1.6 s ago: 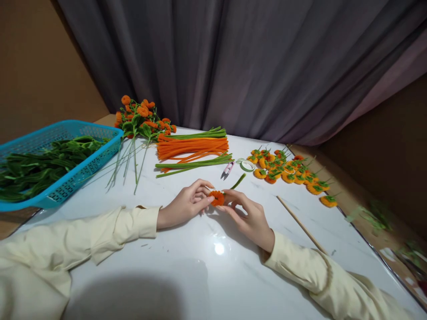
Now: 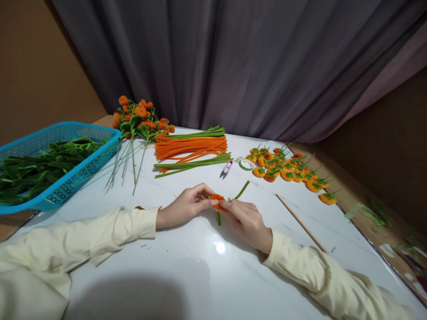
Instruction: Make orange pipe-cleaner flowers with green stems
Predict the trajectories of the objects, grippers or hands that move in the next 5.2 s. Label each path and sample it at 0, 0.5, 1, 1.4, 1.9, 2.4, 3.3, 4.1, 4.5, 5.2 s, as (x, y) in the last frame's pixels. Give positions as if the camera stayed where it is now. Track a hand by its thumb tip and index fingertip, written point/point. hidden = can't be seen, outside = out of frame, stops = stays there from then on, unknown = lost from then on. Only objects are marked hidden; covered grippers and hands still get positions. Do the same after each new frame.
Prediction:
orange pipe-cleaner flower with long green stem: (217, 201) (217, 200) (214, 191) (214, 205) (207, 202) (208, 197) (207, 186) (212, 193) stops
orange pipe-cleaner flower head with short green stem: (272, 175) (272, 175) (272, 175) (272, 175) (272, 175) (272, 175) (274, 171) (225, 196) stops
left hand: (217, 201)/(216, 199) (219, 208)/(221, 199) (213, 195)/(217, 188) (220, 211)/(226, 209) (220, 205)/(223, 208) (210, 189)/(217, 190) (204, 186)/(211, 180) (210, 191)/(217, 191) stops
right hand: (223, 209)/(218, 208) (225, 210)/(218, 207) (231, 199)/(228, 193) (231, 203)/(220, 201) (227, 206)/(215, 198) (237, 188)/(234, 185) (267, 167)/(271, 166) (227, 196)/(223, 189) stops

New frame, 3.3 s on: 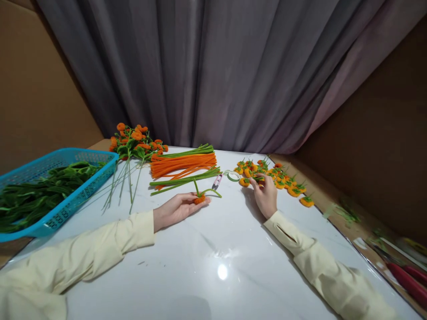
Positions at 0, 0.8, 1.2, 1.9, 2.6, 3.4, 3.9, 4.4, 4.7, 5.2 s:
orange pipe-cleaner flower with long green stem: (199, 199) (204, 205) (204, 205) (204, 206) (204, 205) (205, 205) (205, 205) (205, 205) (205, 205) (207, 211)
orange pipe-cleaner flower head with short green stem: (256, 180) (215, 205) (215, 206) (215, 206) (216, 206) (217, 206) (217, 206) (249, 187) (253, 187) (257, 192)
left hand: (197, 199)/(203, 193) (202, 203)/(209, 203) (201, 202)/(209, 203) (202, 204)/(208, 204) (202, 204)/(208, 204) (202, 204)/(208, 203) (202, 204)/(207, 204) (202, 204)/(206, 202) (202, 204)/(206, 202) (211, 216)/(213, 210)
right hand: (250, 178)/(254, 177) (217, 206)/(214, 200) (217, 207)/(215, 201) (217, 208)/(214, 202) (216, 208)/(214, 202) (216, 208)/(214, 201) (215, 208)/(214, 202) (247, 186)/(254, 182) (252, 188)/(259, 182) (217, 216)/(209, 211)

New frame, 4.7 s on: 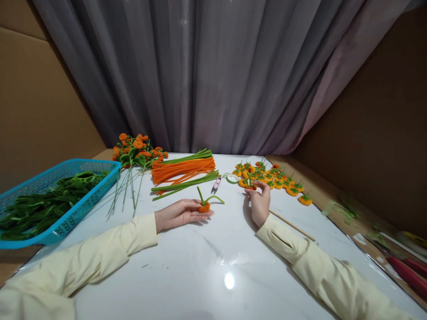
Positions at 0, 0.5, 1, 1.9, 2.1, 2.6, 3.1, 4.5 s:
orange pipe-cleaner flower with long green stem: (204, 207) (206, 212) (205, 216) (210, 219) (211, 219) (211, 219) (213, 221) (204, 229)
left hand: (202, 206)/(206, 204) (210, 216)/(212, 211) (209, 218)/(212, 217) (202, 223)/(216, 217) (201, 224)/(216, 217) (202, 226)/(216, 215) (205, 226)/(216, 219) (214, 229)/(215, 239)
right hand: (250, 189)/(256, 183) (216, 217)/(208, 212) (208, 223)/(214, 217) (213, 218)/(203, 221) (214, 218)/(203, 221) (215, 223)/(203, 223) (206, 231)/(209, 233) (223, 221)/(219, 226)

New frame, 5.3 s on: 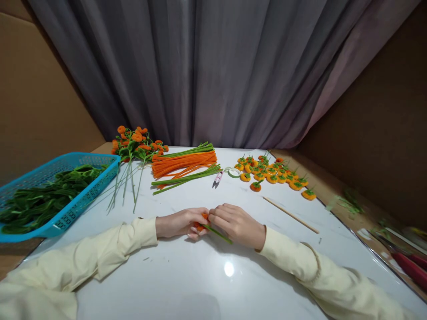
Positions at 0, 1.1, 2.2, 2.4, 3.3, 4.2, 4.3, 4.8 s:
orange pipe-cleaner flower with long green stem: (202, 221) (208, 206) (206, 212) (208, 216) (200, 231) (213, 215) stops
left hand: (209, 226)/(208, 221) (211, 213)/(215, 200) (211, 213)/(213, 205) (212, 215)/(209, 211) (205, 231)/(208, 226) (209, 214)/(203, 224) (209, 215)/(204, 226) (207, 211)/(204, 224)
right hand: (212, 223)/(209, 222) (213, 214)/(214, 213) (212, 220)/(213, 234) (220, 220)/(225, 234) (214, 227)/(207, 229) (221, 210)/(221, 216) (220, 211)/(221, 216) (220, 203)/(220, 205)

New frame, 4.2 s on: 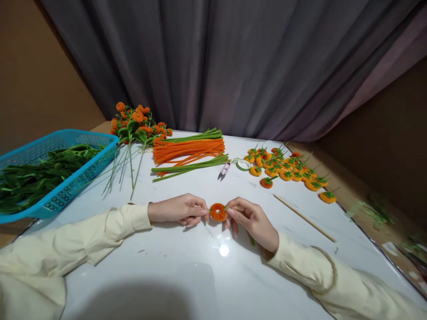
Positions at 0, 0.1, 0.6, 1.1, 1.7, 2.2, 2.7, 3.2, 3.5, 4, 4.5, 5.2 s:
orange pipe-cleaner flower with long green stem: (218, 212) (218, 213) (220, 212) (221, 213) (221, 215) (223, 213) (213, 220) (208, 221) (209, 220) (209, 229) (214, 218) (216, 215)
left hand: (213, 211)/(206, 221) (213, 213)/(207, 223) (211, 208)/(207, 221) (213, 211)/(209, 224) (210, 215)/(210, 224) (214, 201)/(215, 214) (224, 214)/(225, 215) (219, 217)/(220, 218) (220, 215)/(220, 209) (221, 221)/(225, 219) (207, 213)/(218, 214) (220, 208)/(221, 225)
right hand: (227, 209)/(227, 214) (226, 210)/(227, 215) (227, 201)/(226, 202) (223, 209)/(217, 207) (222, 211)/(221, 211) (221, 207)/(224, 210) (221, 205)/(225, 208) (226, 208)/(229, 205) (217, 226)/(219, 216) (216, 234)/(213, 228) (225, 222)/(220, 219) (234, 219)/(223, 223)

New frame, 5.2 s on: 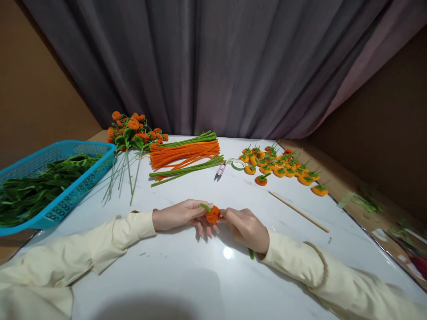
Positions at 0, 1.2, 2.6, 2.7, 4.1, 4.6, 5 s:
orange pipe-cleaner flower with long green stem: (212, 214) (211, 205) (210, 211) (210, 212) (209, 210) (210, 210) (211, 213)
left hand: (215, 207)/(218, 223) (220, 206)/(220, 211) (211, 213)/(220, 206) (210, 214)/(220, 204) (210, 215)/(222, 203) (211, 215)/(223, 205) (215, 205)/(225, 209)
right hand: (230, 217)/(220, 221) (222, 216)/(211, 214) (219, 221)/(221, 231) (212, 221)/(217, 231) (226, 214)/(214, 213) (226, 213)/(220, 221) (220, 220)/(215, 217)

